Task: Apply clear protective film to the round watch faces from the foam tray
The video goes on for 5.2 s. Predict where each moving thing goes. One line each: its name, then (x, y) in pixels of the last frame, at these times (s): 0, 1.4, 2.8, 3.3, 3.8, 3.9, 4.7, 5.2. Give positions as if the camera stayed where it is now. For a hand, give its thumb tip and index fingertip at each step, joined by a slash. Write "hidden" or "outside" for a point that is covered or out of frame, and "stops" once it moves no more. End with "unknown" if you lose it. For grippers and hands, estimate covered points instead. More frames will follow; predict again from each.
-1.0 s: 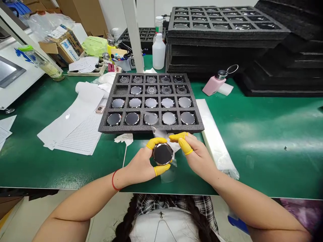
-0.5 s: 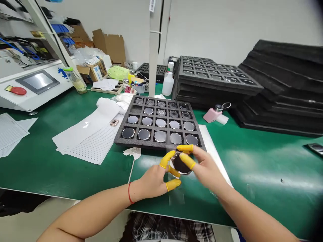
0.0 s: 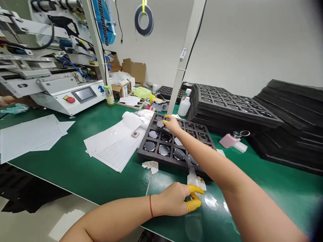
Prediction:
round black watch face: (159, 118) (191, 125) (192, 191) (188, 177) (188, 184) (186, 181) (188, 182) (189, 180)
small white wiping cloth: (198, 183) (198, 183) (198, 183) (197, 189) (198, 180) (194, 181) (194, 184) (202, 176)
left hand: (200, 206)/(204, 195) (197, 187)/(197, 174) (198, 208)/(197, 184) (193, 192)/(190, 168) (196, 198)/(192, 174) (192, 196)/(191, 173) (197, 198)/(193, 175) (197, 195)/(192, 172)
right hand: (162, 121)/(164, 118) (191, 127)/(188, 123) (200, 197)/(191, 199) (196, 190)/(194, 184) (199, 187)/(193, 183) (193, 188)/(188, 185) (199, 198)/(191, 197) (209, 186)/(202, 191)

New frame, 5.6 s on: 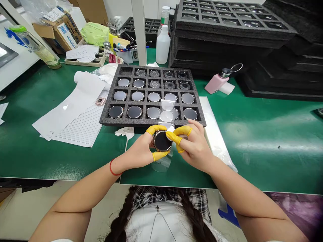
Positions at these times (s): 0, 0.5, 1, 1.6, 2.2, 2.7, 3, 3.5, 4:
round black watch face: (162, 141) (158, 134) (150, 127) (157, 137) (157, 134) (146, 122) (160, 137) (166, 144) (166, 145)
small white wiping cloth: (171, 131) (172, 136) (178, 142) (178, 142) (178, 142) (178, 142) (178, 142) hidden hidden
round clear protective film: hidden hidden hidden hidden hidden (172, 144) (188, 146) (168, 143) (167, 144)
left hand: (170, 152)/(167, 131) (165, 145)/(159, 124) (160, 139)/(149, 117) (164, 149)/(157, 126) (166, 145)/(157, 123) (159, 130)/(146, 115) (167, 149)/(162, 127) (172, 155)/(171, 135) (171, 157)/(170, 136)
right hand: (180, 140)/(170, 143) (179, 145)/(172, 149) (172, 148)/(168, 132) (169, 146)/(166, 129) (175, 141)/(173, 141) (180, 147)/(178, 150) (187, 141)/(191, 145) (176, 140)/(179, 145) (174, 140)/(178, 146)

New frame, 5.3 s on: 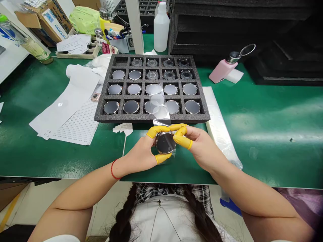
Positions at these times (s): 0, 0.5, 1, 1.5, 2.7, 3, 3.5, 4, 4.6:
left hand: (171, 155)/(170, 132) (171, 154)/(169, 132) (173, 154)/(173, 133) (173, 154)/(170, 131) (171, 159)/(173, 137) (166, 144)/(171, 130) (166, 141)/(174, 133) (166, 138)/(173, 133) (164, 133)/(171, 134)
right hand: (172, 137)/(176, 142) (173, 136)/(173, 136) (164, 140)/(171, 145) (169, 134)/(167, 142) (166, 134)/(162, 142) (164, 140)/(161, 144) (162, 145)/(160, 148) (161, 144)/(159, 143) (161, 149)/(162, 148)

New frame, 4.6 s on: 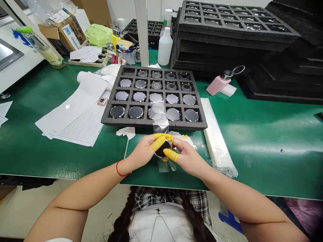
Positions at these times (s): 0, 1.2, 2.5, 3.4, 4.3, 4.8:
round black watch face: (163, 148) (165, 147) (166, 145) (166, 145) (167, 145) (168, 143)
left hand: (166, 137)/(172, 139) (171, 156)/(173, 140) (173, 159)/(175, 138) (175, 160)/(175, 137) (174, 159)/(175, 138) (173, 156)/(171, 130)
right hand: (163, 152)/(164, 151) (165, 146)/(167, 151) (168, 154)/(160, 138) (167, 160)/(161, 138) (175, 132)/(171, 144) (167, 140)/(168, 143)

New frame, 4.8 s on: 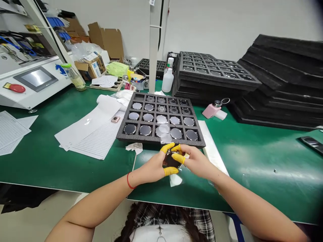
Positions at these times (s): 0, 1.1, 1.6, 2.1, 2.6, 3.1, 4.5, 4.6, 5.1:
round black watch face: (173, 159) (140, 97) stops
round black watch face: (150, 99) (150, 99) (150, 99) (171, 153) (168, 161) (165, 154) (166, 158) stops
small white wiping cloth: (175, 179) (175, 179) (175, 179) (175, 179) (175, 179) (175, 179) (173, 155) stops
left hand: (179, 170)/(176, 147) (183, 179)/(188, 170) (179, 175)/(186, 169) (178, 166)/(173, 143) (175, 171)/(175, 157) (171, 163)/(169, 144) (174, 168)/(172, 149) (174, 167)/(172, 148) (174, 170)/(173, 150)
right hand: (174, 155)/(175, 158) (147, 96)/(144, 94) (160, 96)/(159, 95) (177, 155)/(164, 153) (177, 160)/(170, 148) (190, 174)/(185, 173) (175, 168)/(170, 170) (178, 167)/(174, 171) (176, 167)/(170, 168)

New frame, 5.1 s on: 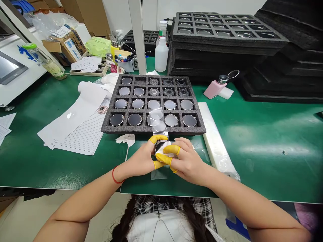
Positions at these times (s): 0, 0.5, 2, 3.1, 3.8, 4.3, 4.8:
round black watch face: (161, 150) (162, 148) (170, 163) (154, 136) (151, 134) (166, 153) (166, 155)
small white wiping cloth: (164, 148) (168, 144) hidden (183, 151) (183, 151) hidden hidden
clear film backing strip: (159, 132) (159, 132) (164, 137) (170, 150) (172, 157) stops
round clear protective film: hidden hidden hidden hidden (166, 154) (173, 155) (169, 153)
left hand: (167, 162)/(166, 141) (169, 158)/(165, 139) (173, 176)/(177, 158) (163, 146)/(155, 130) (162, 142)/(152, 128) (172, 163)/(169, 143) (172, 164)/(170, 143)
right hand: (169, 160)/(163, 161) (174, 148)/(170, 152) (172, 144)/(172, 128) (174, 148)/(172, 136) (178, 154)/(175, 159) (179, 148)/(182, 154) (174, 149)/(177, 154)

